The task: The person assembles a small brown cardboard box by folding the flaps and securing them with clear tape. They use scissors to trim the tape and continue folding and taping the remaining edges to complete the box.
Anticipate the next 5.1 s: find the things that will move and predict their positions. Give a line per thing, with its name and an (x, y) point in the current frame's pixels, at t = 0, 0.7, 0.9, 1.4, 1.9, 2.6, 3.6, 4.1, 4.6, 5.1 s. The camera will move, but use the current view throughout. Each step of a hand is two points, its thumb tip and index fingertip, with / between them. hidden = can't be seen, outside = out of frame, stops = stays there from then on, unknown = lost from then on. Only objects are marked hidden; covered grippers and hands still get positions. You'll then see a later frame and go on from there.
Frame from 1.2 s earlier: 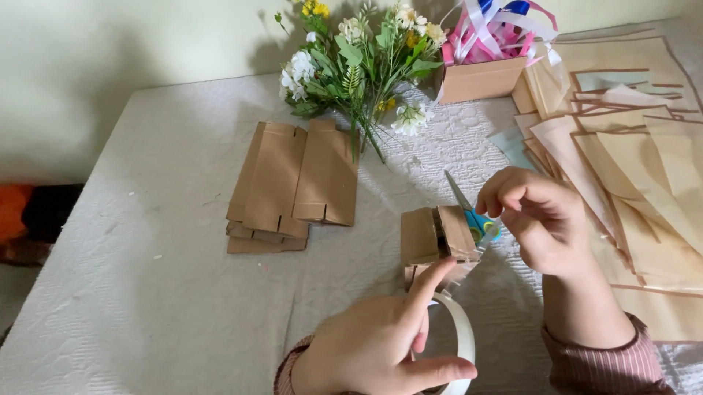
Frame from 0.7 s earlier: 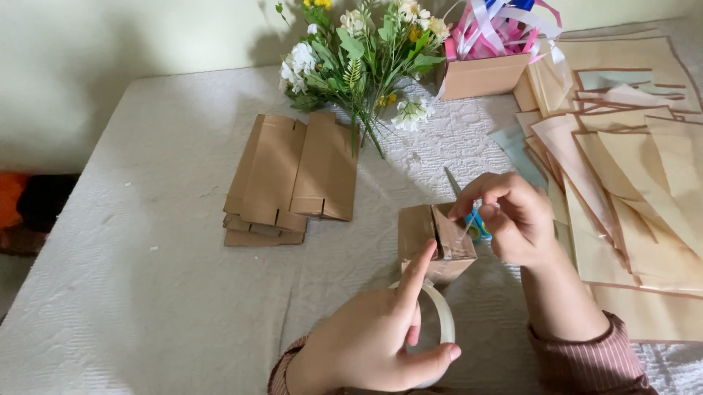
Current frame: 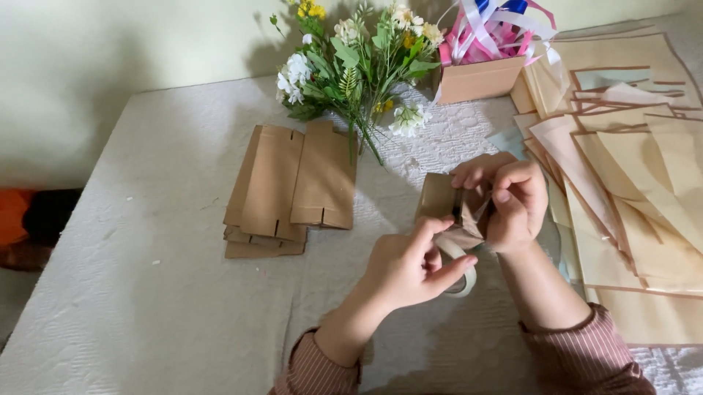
small assembled brown cardboard box: (454, 211) (462, 199) (459, 199) (460, 200) (458, 201) (459, 206) (450, 219) (449, 219) (449, 220) (453, 216)
roll of clear tape: (450, 269) (449, 245) (452, 252) (443, 257) (453, 264) (455, 271) (418, 257) (439, 324) (424, 331) (426, 313)
left hand: (469, 258)/(452, 228) (440, 235)/(457, 201) (439, 238)/(447, 199) (432, 242)/(446, 210) (443, 250)/(450, 214) (448, 257)/(457, 221) (409, 244)/(402, 222) (431, 262)/(438, 264) (456, 307)/(461, 307) (442, 299)/(457, 276)
right hand: (502, 187)/(502, 195) (501, 183)/(499, 190) (504, 195)/(501, 197) (502, 192)/(498, 196) (498, 188)/(494, 187) (483, 189)/(481, 187) (479, 188)/(476, 199) (478, 189)/(477, 197) (482, 186)/(478, 197) (492, 173)/(490, 184)

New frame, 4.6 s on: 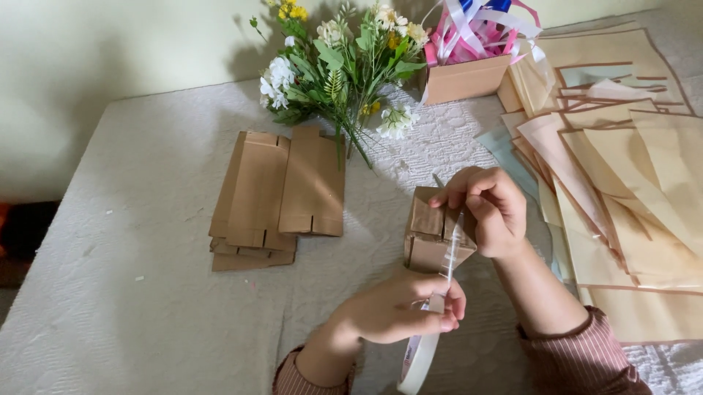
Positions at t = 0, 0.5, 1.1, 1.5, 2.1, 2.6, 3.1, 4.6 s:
small assembled brown cardboard box: (442, 228) (446, 223) (451, 226) (452, 231) (453, 234) (453, 239) (458, 243) (455, 239)
roll of clear tape: (421, 347) (421, 327) (451, 322) (446, 320) (451, 319) (467, 334) (474, 336) (461, 327)
left hand: (452, 321)/(457, 319) (438, 313)/(452, 287) (461, 300)/(456, 252) (469, 307)/(451, 250) (474, 303)/(457, 251) (480, 304)/(451, 266) (485, 305)/(466, 269) (481, 307)/(458, 258)
right hand: (474, 193)/(470, 205) (484, 179)/(482, 190) (485, 174)/(484, 183) (485, 177)/(486, 186) (480, 168)/(479, 175) (476, 159)/(477, 172) (473, 163)/(472, 174) (503, 168)/(501, 172)

